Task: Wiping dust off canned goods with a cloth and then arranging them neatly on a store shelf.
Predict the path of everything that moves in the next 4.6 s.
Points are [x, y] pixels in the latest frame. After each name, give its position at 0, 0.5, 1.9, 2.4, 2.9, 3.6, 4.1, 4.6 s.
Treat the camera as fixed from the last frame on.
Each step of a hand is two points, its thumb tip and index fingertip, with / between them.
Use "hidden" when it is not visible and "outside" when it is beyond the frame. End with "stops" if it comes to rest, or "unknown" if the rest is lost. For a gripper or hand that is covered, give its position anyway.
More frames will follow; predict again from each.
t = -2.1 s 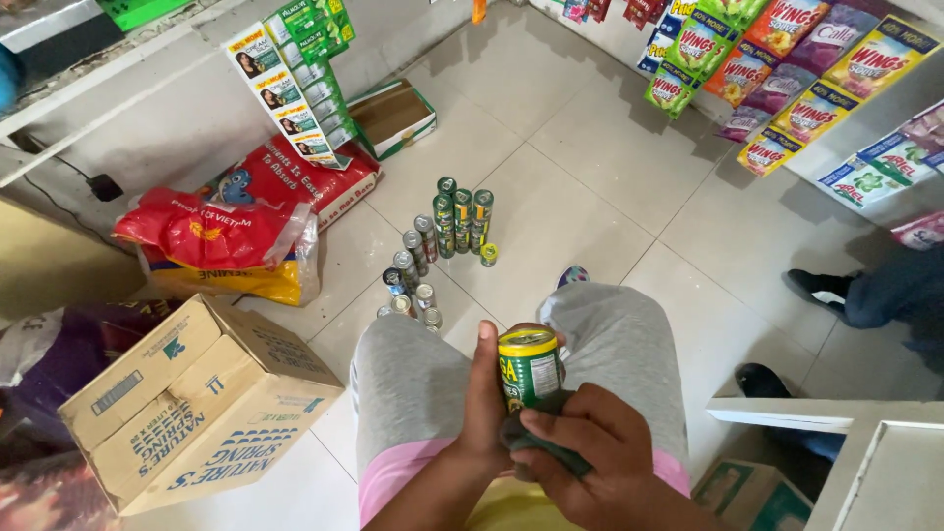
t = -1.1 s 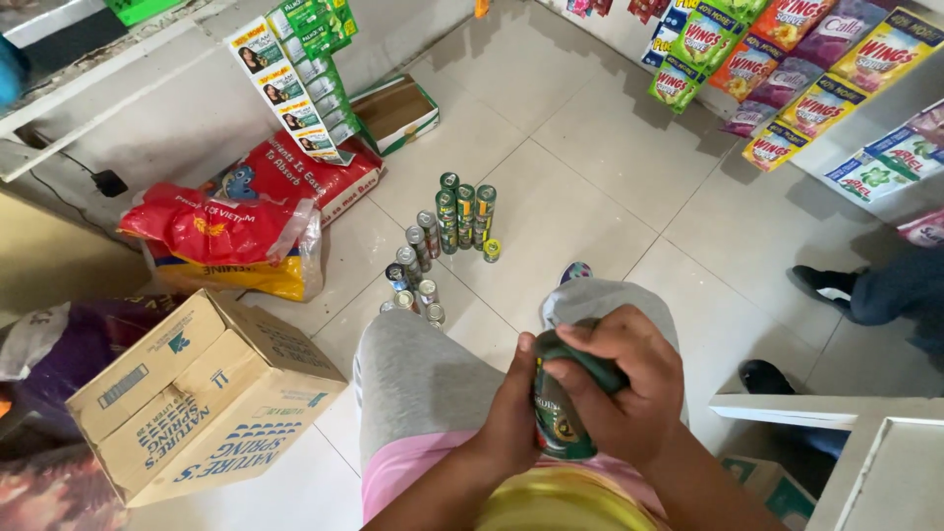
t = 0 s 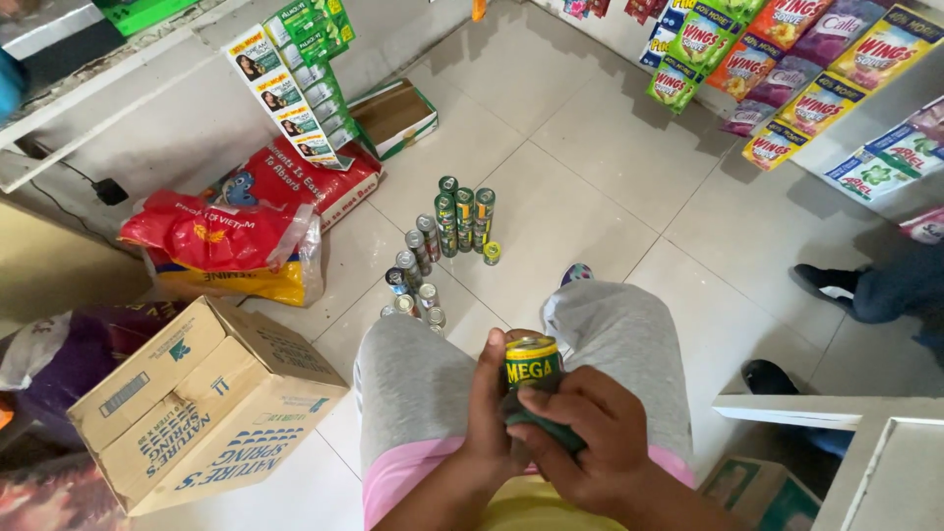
green and yellow Mega sardine can: [533, 378] [567, 426] [541, 386] [529, 380] [582, 430] [549, 401] [540, 386] [570, 430]
dark green cloth: [540, 422] [593, 368] [570, 418] [545, 424] [603, 371] [575, 407] [551, 432] [596, 385]
left hand: [487, 335]/[541, 344] [530, 354]/[587, 352] [495, 332]/[548, 347] [483, 333]/[529, 345] [534, 362]/[582, 361] [508, 348]/[571, 356] [496, 344]/[544, 355] [529, 366]/[574, 366]
right hand: [519, 428]/[532, 395] [564, 372]/[582, 339] [546, 429]/[552, 387] [522, 433]/[535, 399] [576, 377]/[589, 344] [549, 411]/[559, 375] [526, 443]/[539, 404] [568, 393]/[582, 361]

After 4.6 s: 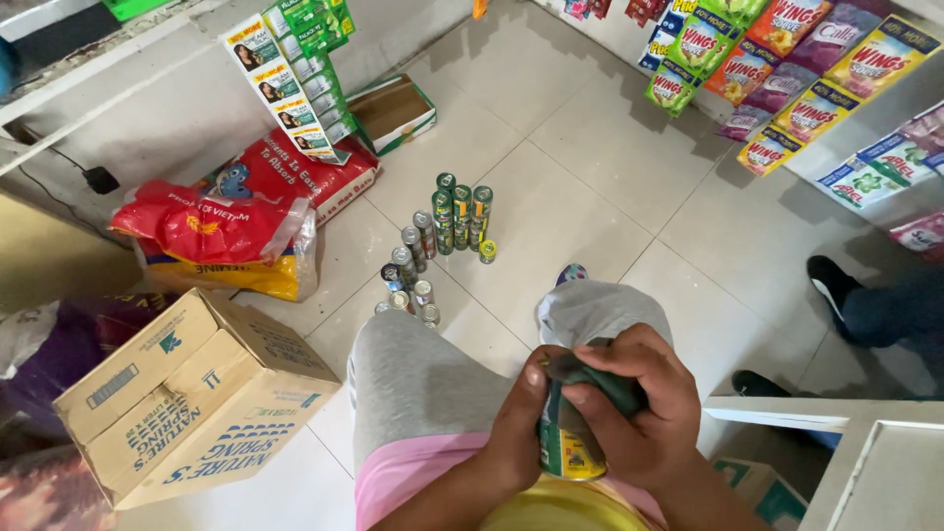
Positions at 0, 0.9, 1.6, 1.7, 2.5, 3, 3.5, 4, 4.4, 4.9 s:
green and yellow Mega sardine can: [569, 428] [567, 431] [546, 387] [563, 411] [535, 372] [536, 402] [551, 392] [531, 377] [566, 410] [534, 381]
dark green cloth: [597, 383] [595, 384] [563, 398] [586, 362] [558, 398] [565, 399] [577, 405] [543, 435] [596, 377] [550, 437]
left hand: [529, 363]/[574, 363] [529, 371]/[582, 367] [501, 337]/[570, 351] [526, 348]/[583, 359] [491, 336]/[560, 349] [493, 350]/[554, 357] [506, 345]/[562, 351] [481, 325]/[533, 337] [520, 341]/[585, 348] [484, 331]/[534, 342]
right hand: [569, 391]/[585, 359] [561, 385]/[581, 353] [533, 405]/[545, 370] [553, 366]/[566, 334] [533, 403]/[544, 367] [537, 400]/[549, 370] [549, 412]/[558, 373] [517, 443]/[531, 411] [566, 378]/[581, 349] [524, 449]/[537, 413]

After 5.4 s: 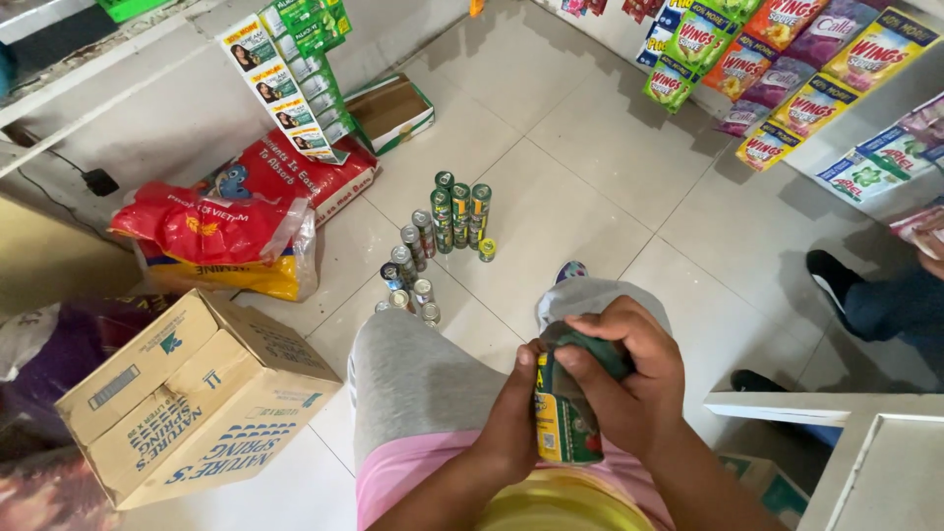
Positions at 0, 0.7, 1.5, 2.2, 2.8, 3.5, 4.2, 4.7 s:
green and yellow Mega sardine can: [563, 413] [548, 384] [534, 371] [528, 377] [541, 393] [570, 420] [557, 414] [539, 379]
dark green cloth: [590, 355] [566, 409] [561, 413] [557, 418] [569, 392] [595, 362] [588, 392] [552, 427]
left hand: [515, 346]/[568, 352] [504, 335]/[577, 351] [488, 329]/[545, 346] [485, 328]/[547, 353] [502, 339]/[563, 351] [528, 354]/[585, 347] [516, 345]/[570, 355] [495, 330]/[540, 349]
right hand: [559, 359]/[571, 335] [538, 411]/[551, 375] [534, 415]/[546, 383] [535, 421]/[543, 390] [544, 389]/[557, 364] [572, 363]/[586, 338] [558, 393]/[568, 359] [531, 435]/[542, 398]

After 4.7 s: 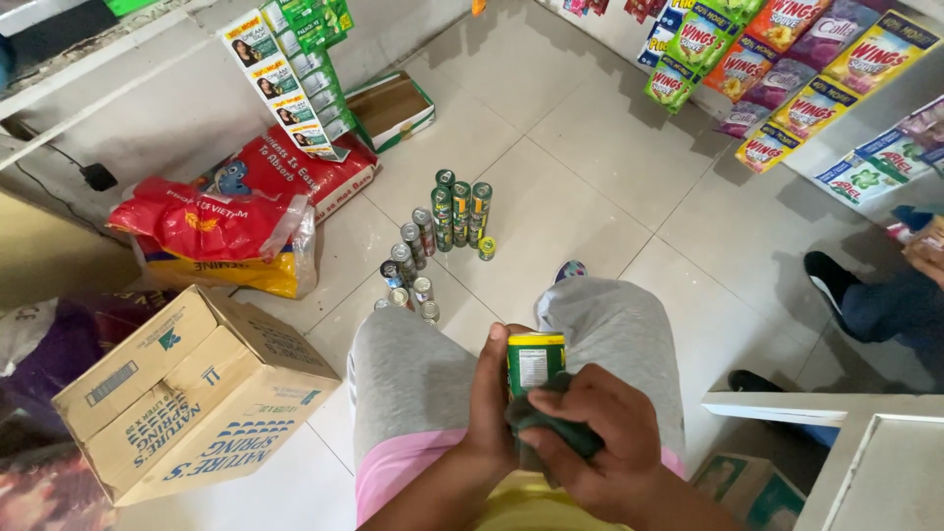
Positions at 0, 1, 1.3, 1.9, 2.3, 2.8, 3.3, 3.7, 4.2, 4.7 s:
green and yellow Mega sardine can: [537, 378] [538, 372] [566, 410] [545, 376] [539, 397] [543, 392] [541, 384] [546, 381] [528, 368] [565, 407]
dark green cloth: [550, 425] [551, 417] [592, 350] [568, 398] [565, 379] [568, 390] [557, 415] [583, 393] [554, 414] [598, 367]
left hand: [493, 328]/[538, 347] [492, 330]/[546, 336] [521, 346]/[571, 345] [496, 330]/[570, 344] [504, 341]/[560, 351] [501, 340]/[564, 350] [500, 344]/[543, 354] [505, 339]/[547, 340] [484, 325]/[531, 331] [521, 346]/[571, 349]
right hand: [529, 433]/[540, 396] [523, 428]/[533, 393] [564, 350]/[578, 328] [540, 403]/[555, 371] [544, 378]/[557, 355] [544, 391]/[556, 360] [535, 420]/[550, 390] [561, 401]/[570, 369] [538, 417]/[551, 387] [577, 365]/[592, 343]

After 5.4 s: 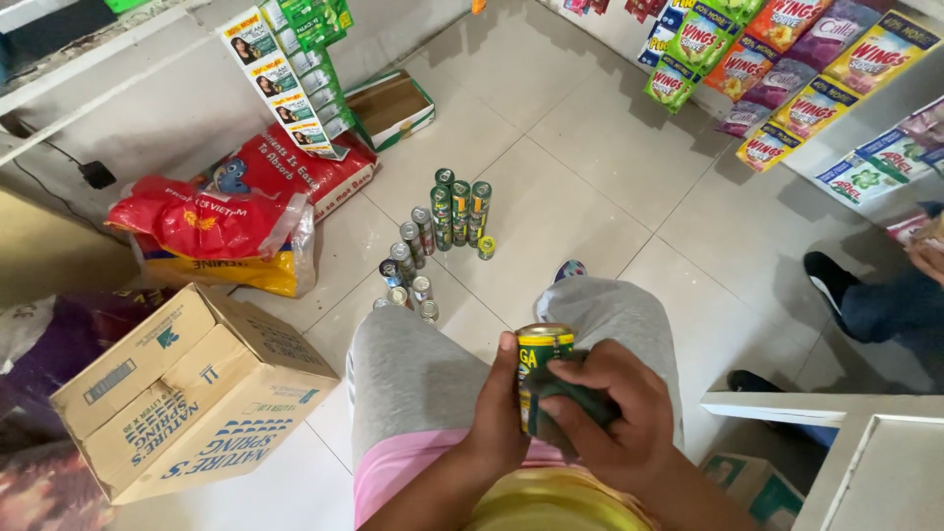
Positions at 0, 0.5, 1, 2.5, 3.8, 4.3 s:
green and yellow Mega sardine can: [544, 375] [534, 371] [550, 394] [531, 377] [541, 389] [562, 403]
dark green cloth: [572, 401] [552, 405] [576, 370] [560, 411] [571, 398] [594, 372]
left hand: [499, 336]/[557, 336] [493, 335]/[540, 340] [506, 340]/[552, 341] [485, 331]/[550, 336] [508, 351]/[546, 342] [525, 352]/[575, 362]
right hand: [552, 401]/[562, 369] [535, 403]/[545, 376] [554, 373]/[565, 342] [538, 417]/[546, 382] [558, 398]/[574, 366] [577, 374]/[584, 346]

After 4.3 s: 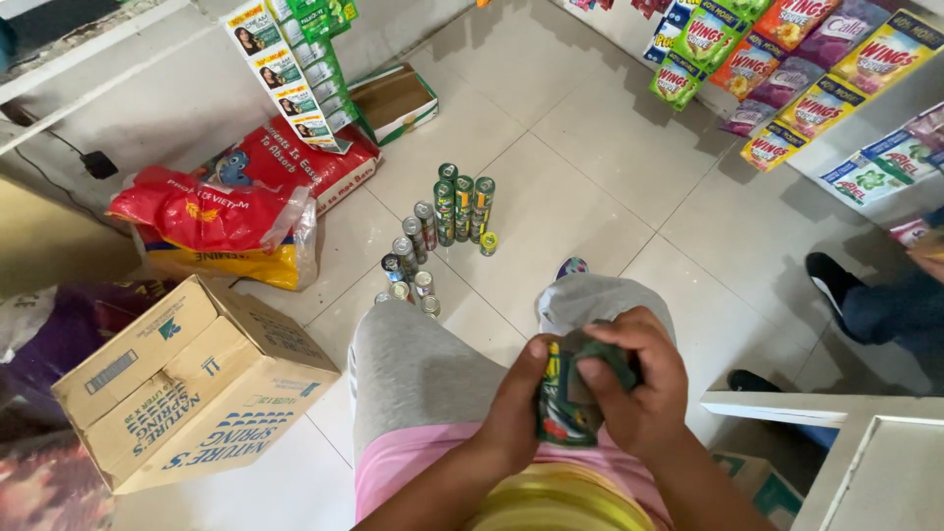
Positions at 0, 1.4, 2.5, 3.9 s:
green and yellow Mega sardine can: [565, 395] [552, 371] [578, 395] [566, 386]
dark green cloth: [599, 364] [567, 407] [602, 359] [594, 360]
left hand: [529, 343]/[579, 355] [509, 330]/[556, 345] [535, 342]/[574, 336] [567, 363]/[553, 331]
right hand: [582, 366]/[590, 338] [545, 416]/[556, 384] [603, 347]/[604, 332] [611, 349]/[612, 336]

